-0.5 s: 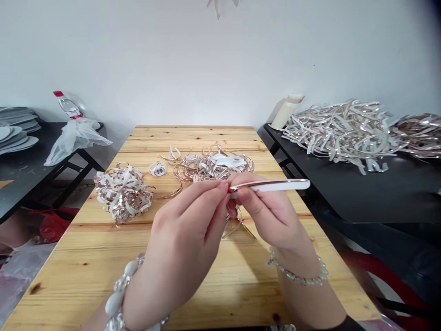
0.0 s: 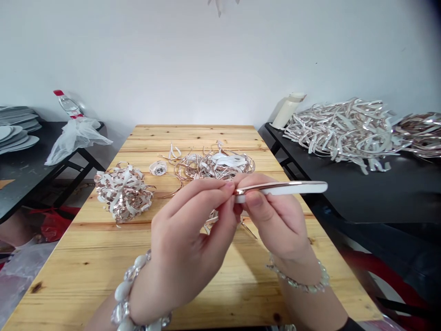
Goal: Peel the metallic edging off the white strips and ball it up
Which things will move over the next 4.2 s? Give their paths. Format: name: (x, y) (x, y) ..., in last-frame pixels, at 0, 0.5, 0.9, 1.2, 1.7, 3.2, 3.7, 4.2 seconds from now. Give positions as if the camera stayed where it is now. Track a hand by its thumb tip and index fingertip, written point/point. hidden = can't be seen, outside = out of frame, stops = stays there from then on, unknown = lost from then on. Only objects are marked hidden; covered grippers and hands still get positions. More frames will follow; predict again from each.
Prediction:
white strip with rose-gold edging: (269, 188) (269, 189) (271, 194) (273, 188) (267, 193) (265, 213) (275, 212) (277, 205)
left hand: (231, 202)/(243, 203) (228, 201)/(238, 204) (225, 206)/(238, 208) (233, 205)/(241, 197) (229, 206)/(233, 210) (216, 208)/(231, 209) (217, 210)/(236, 212) (222, 198)/(232, 197)
right hand: (249, 194)/(233, 212) (245, 194)/(237, 219) (249, 196)/(237, 219) (254, 193)/(246, 220) (238, 199)/(232, 221) (230, 212)/(210, 205) unknown

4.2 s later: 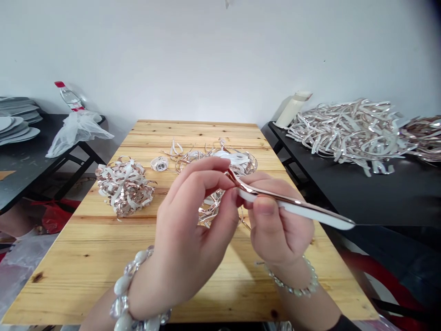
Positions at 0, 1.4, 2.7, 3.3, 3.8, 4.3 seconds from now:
white strip with rose-gold edging: (286, 202) (257, 191) (247, 184) (247, 183) (249, 188) (259, 187)
thin metallic edging piece: hidden hidden (220, 184) (202, 185) (155, 175) hidden
left hand: (228, 194)/(238, 193) (215, 201)/(223, 205) (209, 187)/(218, 190) (180, 179)/(179, 181) (127, 160)/(127, 170) (109, 166)/(104, 178)
right hand: (256, 200)/(237, 204) (254, 191)/(242, 218) (237, 184)/(227, 180) (247, 175)/(230, 187) (274, 171)/(263, 189) (302, 161)/(287, 185)

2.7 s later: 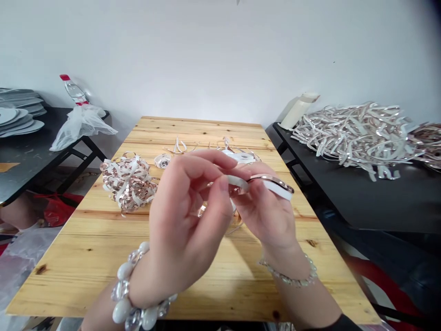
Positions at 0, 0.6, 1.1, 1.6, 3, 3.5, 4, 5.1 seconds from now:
white strip with rose-gold edging: (265, 182) (266, 181) (265, 187) (275, 186) (280, 185) (282, 188) (285, 191) (275, 190)
thin metallic edging piece: (236, 181) (217, 182) (171, 169) hidden hidden hidden hidden hidden
left hand: (225, 185)/(237, 187) (196, 175)/(197, 176) (143, 153)/(145, 163) (114, 161)/(108, 173) (239, 205)/(248, 209) (242, 210)/(248, 215) (242, 207)/(255, 217) unknown
right hand: (251, 183)/(241, 178) (262, 174)/(245, 185) (292, 170)/(282, 188) (324, 160)/(306, 184) (298, 162)/(292, 185) (297, 161)/(291, 188) (297, 162)/(293, 191) (282, 159)/(284, 189)

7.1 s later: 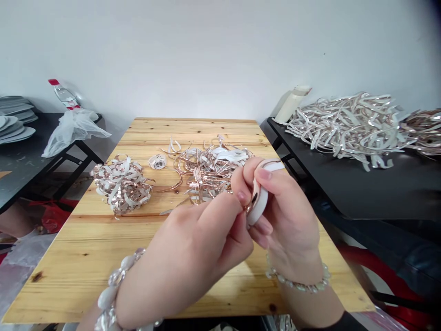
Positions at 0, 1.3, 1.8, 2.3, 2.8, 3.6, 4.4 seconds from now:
white strip with rose-gold edging: (260, 196) (254, 199) (249, 196) (257, 191) (257, 189) (237, 185) (247, 174)
left hand: (234, 221)/(236, 232) (228, 229)/(239, 233) (231, 211)/(236, 232) (248, 201)/(242, 222) (247, 205)/(241, 221) (215, 185)/(219, 188) (221, 187)/(235, 172)
right hand: (254, 167)/(258, 196) (247, 171)/(251, 199) (243, 170)/(246, 197) (251, 167)/(250, 196) (252, 164)/(252, 192) (244, 163)/(229, 192) (257, 162)/(247, 198)

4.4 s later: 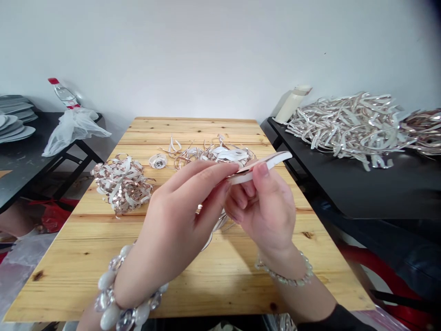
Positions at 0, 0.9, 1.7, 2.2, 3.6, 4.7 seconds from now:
left hand: (223, 186)/(237, 171) (215, 211)/(229, 202) (219, 209)/(229, 215) (230, 202)/(235, 198) (218, 196)/(231, 201) (112, 154)/(123, 152)
right hand: (259, 161)/(249, 197) (239, 175)/(244, 219) (234, 176)/(249, 224) (237, 171)/(242, 215) (231, 169)/(249, 217) unknown

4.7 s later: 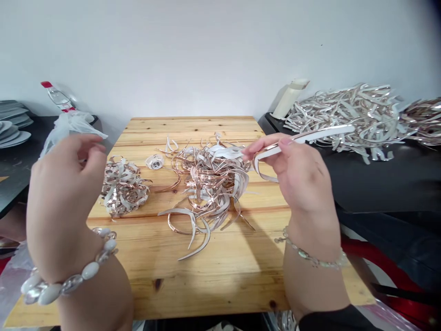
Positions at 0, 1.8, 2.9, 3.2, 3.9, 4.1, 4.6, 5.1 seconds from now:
white strip with rose-gold edging: hidden (252, 154) (285, 140) (287, 139) (242, 144) (237, 146) (251, 146) (221, 191)
white strip with rose-gold edging: hidden hidden (257, 168) (258, 167) (284, 146) (277, 144) (291, 168) (248, 140)

